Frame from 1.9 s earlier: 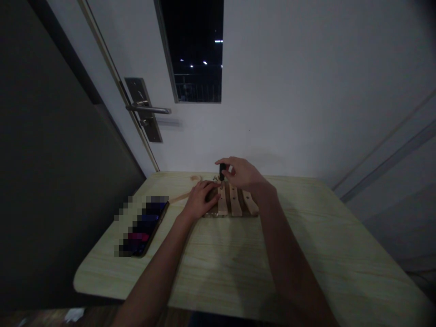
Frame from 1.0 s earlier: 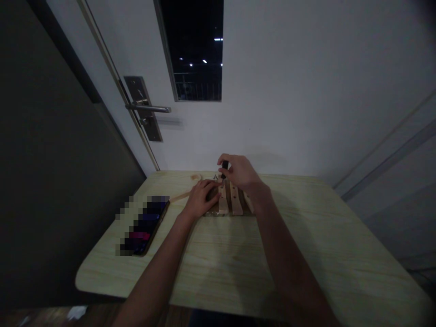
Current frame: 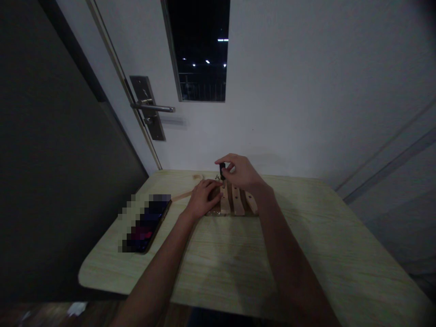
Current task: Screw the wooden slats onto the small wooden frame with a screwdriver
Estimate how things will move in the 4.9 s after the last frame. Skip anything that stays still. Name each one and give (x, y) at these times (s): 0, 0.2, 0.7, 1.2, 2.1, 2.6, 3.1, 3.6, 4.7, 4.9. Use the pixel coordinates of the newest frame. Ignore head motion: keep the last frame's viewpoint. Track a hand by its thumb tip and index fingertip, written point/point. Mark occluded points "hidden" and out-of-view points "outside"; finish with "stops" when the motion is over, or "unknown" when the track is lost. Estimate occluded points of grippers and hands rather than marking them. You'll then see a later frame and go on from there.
right hand: (225, 170)/(215, 165) (224, 169)/(216, 164) (219, 169)/(224, 164) (224, 169)/(219, 163) (224, 168)/(219, 163) (219, 170)/(219, 166) (221, 171)/(221, 165) (226, 167)/(218, 161) (217, 170)/(220, 172) (222, 173)/(219, 170)

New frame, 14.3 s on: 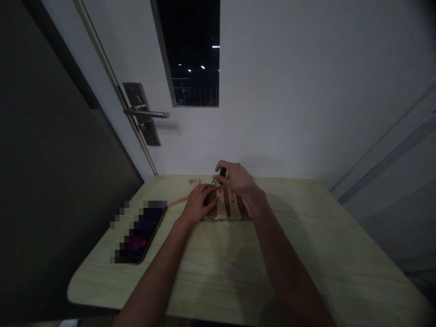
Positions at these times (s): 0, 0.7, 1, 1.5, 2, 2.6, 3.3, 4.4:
right hand: (215, 178)/(216, 174) (216, 171)/(215, 169) (216, 171)/(217, 168) (220, 173)/(212, 165) (216, 172)/(220, 167) (216, 172)/(213, 168) (220, 169)/(216, 163) (220, 172)/(216, 167)

